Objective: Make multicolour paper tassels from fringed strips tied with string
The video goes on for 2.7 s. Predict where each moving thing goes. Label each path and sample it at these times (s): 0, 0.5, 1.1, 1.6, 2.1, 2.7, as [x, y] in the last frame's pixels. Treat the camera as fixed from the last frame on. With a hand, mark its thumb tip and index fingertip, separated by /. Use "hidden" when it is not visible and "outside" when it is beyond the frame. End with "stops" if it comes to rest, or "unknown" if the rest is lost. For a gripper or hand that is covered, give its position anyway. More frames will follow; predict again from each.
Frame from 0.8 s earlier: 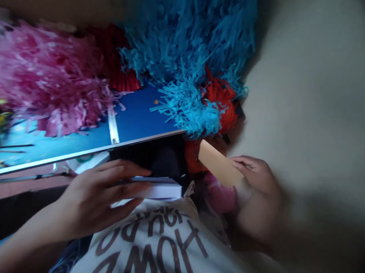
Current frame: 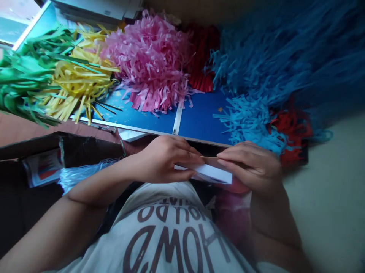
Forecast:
stack of white printed cards: [205, 174] [210, 167] [199, 165] [199, 163] [193, 171] [193, 169]
tan cardboard piece: [216, 161] [225, 156] [212, 145] [209, 145] [207, 123] [201, 138]
left hand: [197, 174]/[209, 168] [201, 164]/[210, 158] [190, 164]/[203, 158] [189, 163]/[202, 157] [174, 169]/[189, 166] [181, 174]/[189, 169]
right hand: [221, 161]/[216, 159] [301, 187]/[311, 174] [206, 165]/[252, 137] [204, 162]/[247, 134] [244, 227]/[248, 217] [197, 173]/[205, 160]

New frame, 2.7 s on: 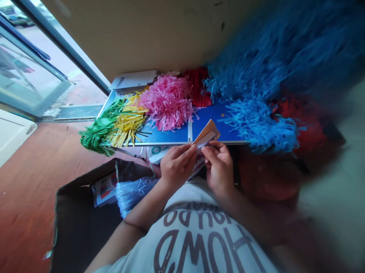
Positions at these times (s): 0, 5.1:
stack of white printed cards: [202, 149] [106, 190]

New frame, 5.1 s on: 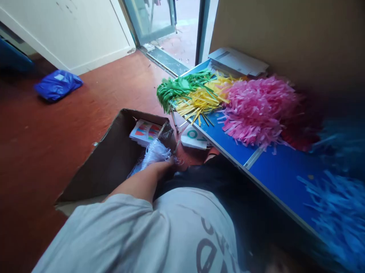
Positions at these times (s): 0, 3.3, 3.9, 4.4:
white string: hidden [264, 229] [262, 206] [262, 206]

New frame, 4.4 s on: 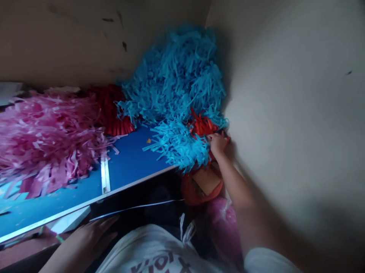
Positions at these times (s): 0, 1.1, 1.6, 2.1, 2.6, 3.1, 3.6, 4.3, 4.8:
orange fringed paper sheet: [204, 127] [204, 127] [204, 127] [204, 127] [204, 127] [204, 127] [204, 127] [207, 133] [221, 117]
left hand: [115, 231]/[127, 218] [176, 113]/[175, 103] [174, 96]/[173, 89] [177, 100]/[174, 87] [188, 132]/[190, 128] [195, 161]/[199, 149] [185, 162]/[190, 154] [190, 163]/[197, 154] [196, 139]/[199, 135]
right hand: [211, 136]/[210, 136] [210, 117]/[210, 115] unknown

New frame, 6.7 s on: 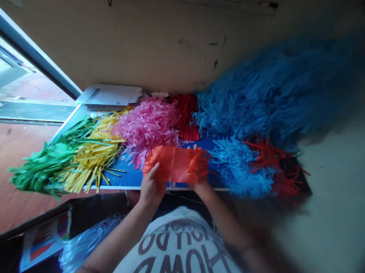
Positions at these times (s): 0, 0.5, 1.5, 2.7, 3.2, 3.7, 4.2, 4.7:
orange fringed paper sheet: [175, 165] [193, 170] [189, 168] [187, 165] [191, 166] [192, 164] [191, 162] [194, 161]
left hand: [160, 162]/[159, 155] [184, 166]/[184, 161] [185, 174]/[187, 176] [182, 165]/[178, 165] [186, 175]/[184, 176] [182, 168]/[181, 170] [184, 163]/[179, 168] [184, 166]/[185, 169]
right hand: [197, 155]/[199, 150] [222, 188]/[223, 176] [198, 181]/[195, 170] [197, 165]/[201, 167] [198, 174]/[198, 176] [202, 168]/[204, 172] [202, 164]/[207, 170] [201, 171]/[200, 167]

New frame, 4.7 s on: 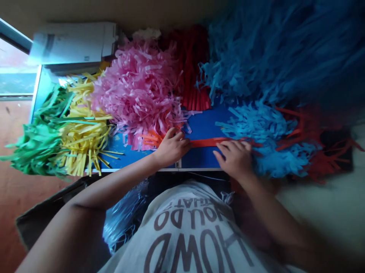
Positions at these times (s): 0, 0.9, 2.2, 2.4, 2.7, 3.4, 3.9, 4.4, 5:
orange fringed paper sheet: [203, 143] [200, 144] [198, 143] [200, 142] [199, 142] [202, 144] [206, 143] [201, 140] [190, 183]
left hand: [189, 144]/[191, 146] [184, 146]/[187, 146] [194, 146]/[192, 147] [196, 144]/[194, 147] [195, 143]/[195, 144] [187, 143]/[185, 144] [194, 147]/[200, 146] [200, 143]/[197, 145] [192, 180]/[197, 178]
right hand: [211, 150]/[210, 145] [214, 145]/[215, 148] [209, 147]/[206, 147] [202, 143]/[205, 148] [202, 142]/[202, 143] [217, 142]/[218, 144] [218, 141]/[220, 143] [204, 141]/[205, 145] [197, 181]/[200, 176]

